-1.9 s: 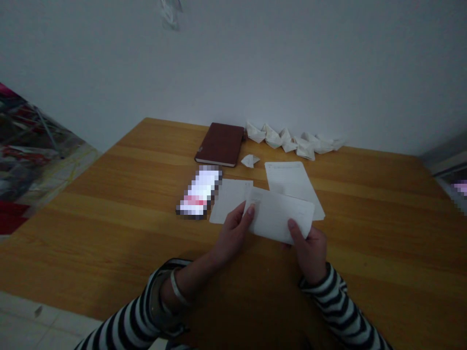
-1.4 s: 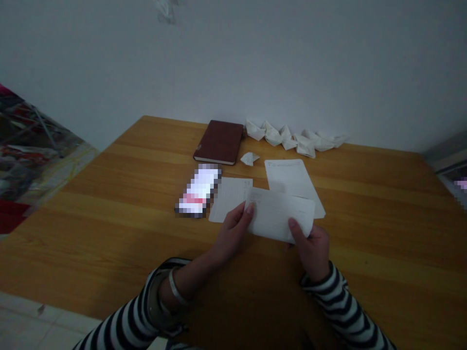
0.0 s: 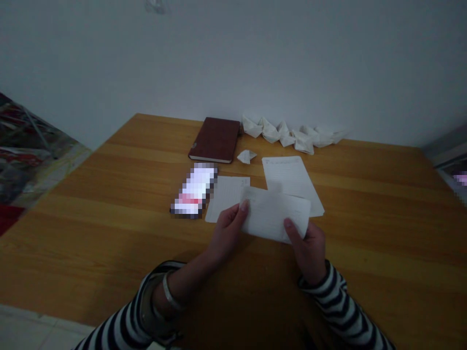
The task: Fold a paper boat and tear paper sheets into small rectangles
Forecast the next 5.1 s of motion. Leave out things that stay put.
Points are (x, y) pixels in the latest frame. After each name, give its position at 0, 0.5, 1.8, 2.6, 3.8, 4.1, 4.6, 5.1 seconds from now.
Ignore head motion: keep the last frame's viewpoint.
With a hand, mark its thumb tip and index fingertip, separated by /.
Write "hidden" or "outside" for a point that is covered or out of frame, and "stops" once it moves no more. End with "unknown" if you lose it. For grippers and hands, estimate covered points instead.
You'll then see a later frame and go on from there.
left hand: (248, 204)/(255, 218) (250, 206)/(254, 218) (251, 205)/(258, 214) (249, 205)/(258, 213) (247, 202)/(257, 208) (246, 202)/(256, 209) (250, 206)/(253, 218) (250, 204)/(257, 208)
right hand: (285, 221)/(285, 229) (297, 217)/(299, 198) (304, 215)/(298, 201) (306, 214)/(304, 205) (298, 219)/(298, 200) (299, 218)/(295, 202) (303, 213)/(299, 202) (304, 216)/(299, 203)

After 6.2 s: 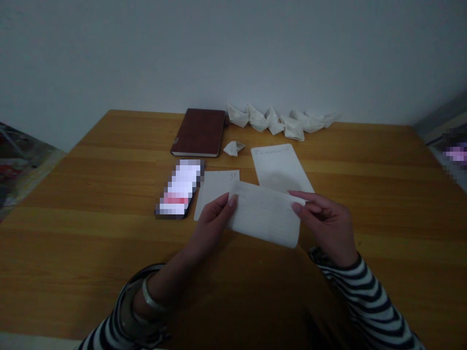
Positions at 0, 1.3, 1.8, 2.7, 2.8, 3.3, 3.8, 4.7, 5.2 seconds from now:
white lined paper sheet: (266, 214) (268, 240) (270, 216) (269, 215) (267, 216) (261, 226) (257, 231) (268, 223) (264, 212)
left hand: (238, 200)/(246, 203) (252, 211)/(253, 204) (250, 213)/(242, 216) (253, 216)/(253, 209) (253, 217)/(252, 200) (251, 213)/(254, 207) (228, 191)/(230, 209) (259, 227)/(259, 241) (248, 208)/(246, 227)
right hand: (293, 207)/(290, 195) (272, 219)/(270, 229) (283, 206)/(283, 217) (283, 205)/(279, 213) (281, 206)/(278, 215) (275, 211)/(274, 221) (269, 215)/(277, 230) (282, 207)/(281, 213) (278, 208)/(279, 219)

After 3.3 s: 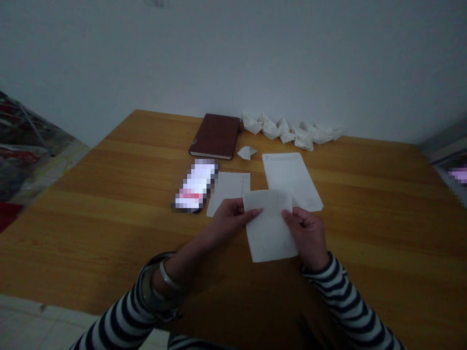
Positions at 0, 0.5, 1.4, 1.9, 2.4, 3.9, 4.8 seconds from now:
white lined paper sheet: (270, 226) (266, 230) (277, 223) (273, 213) (279, 213) (268, 239) (272, 237)
left hand: (263, 212)/(265, 208) (242, 191)/(242, 207) (269, 226)/(268, 239) (259, 208)/(256, 225) (266, 225)/(260, 233) (265, 221)/(264, 233) (260, 231)/(267, 226)
right hand: (284, 212)/(282, 222) (278, 216)/(285, 231) (291, 209)/(289, 215) (287, 209)/(287, 220) (294, 207)/(290, 216) (283, 214)/(283, 207) (280, 227)/(277, 228)

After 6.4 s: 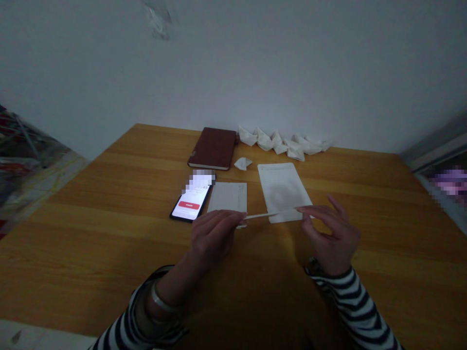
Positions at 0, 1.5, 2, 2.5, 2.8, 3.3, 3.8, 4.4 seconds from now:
white lined paper sheet: (269, 215) (264, 222) (266, 235) (286, 278) (270, 227) (266, 223) (263, 223) (269, 215)
left hand: (235, 219)/(244, 217) (245, 220)/(254, 214) (258, 235)/(262, 238) (264, 229)/(256, 239) (251, 221)/(251, 223) (251, 230)/(261, 226) (253, 234)/(263, 231) (239, 220)/(249, 221)
right hand: (307, 215)/(304, 215) (286, 227)/(275, 224) (293, 224)/(282, 226) (283, 226)/(271, 215) (284, 223)/(281, 221) (284, 228)/(273, 225) (270, 233)/(265, 230) (298, 219)/(295, 218)

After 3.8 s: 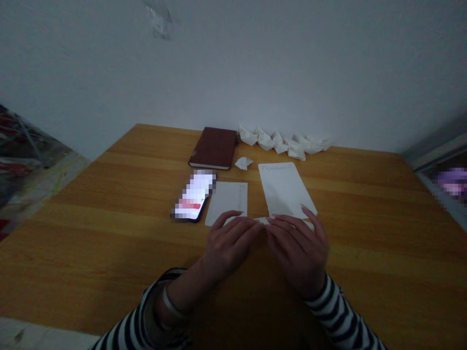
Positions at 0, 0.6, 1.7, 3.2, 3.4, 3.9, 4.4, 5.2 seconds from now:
white lined paper sheet: (264, 222) (270, 214) (266, 212) (267, 223) (267, 233) (267, 233) (267, 232) (264, 227)
left hand: (254, 233)/(264, 230) (240, 219)/(251, 221) (230, 209)/(239, 211) (247, 212)/(242, 201) (272, 238)/(261, 241) (275, 241)/(260, 241) (274, 239)/(262, 243) (236, 208)/(231, 220)
right hand: (271, 232)/(267, 229) (299, 218)/(296, 217) (308, 212)/(304, 211) (281, 215)/(275, 211) (274, 223)/(266, 210) (275, 228)/(275, 201) (274, 231)/(277, 200) (291, 215)/(284, 208)

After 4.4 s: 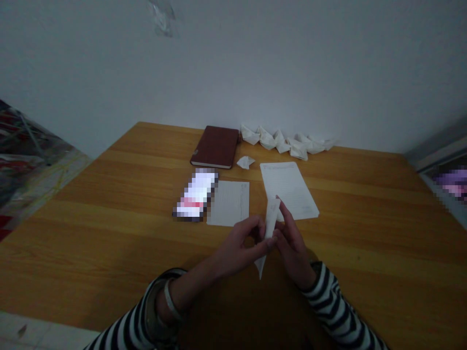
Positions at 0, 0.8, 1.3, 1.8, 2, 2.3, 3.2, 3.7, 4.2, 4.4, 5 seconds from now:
white lined paper sheet: (269, 231) (266, 227) (266, 223) (264, 221) (264, 221) (265, 222) (266, 223) (267, 224) (273, 227) (277, 228) (314, 234)
left hand: (276, 239)/(264, 242) (238, 207)/(233, 219) (249, 216)/(259, 203) (252, 211)/(259, 195) stops
right hand: (276, 230)/(279, 200) (293, 215)/(286, 208) (290, 212)/(285, 206) (284, 218)/(284, 203) (283, 220)/(284, 203) (285, 222)/(286, 202) (289, 225)/(292, 211) (285, 228)/(283, 217) (285, 236)/(287, 221) (285, 238)/(287, 223) (321, 244)/(324, 226)

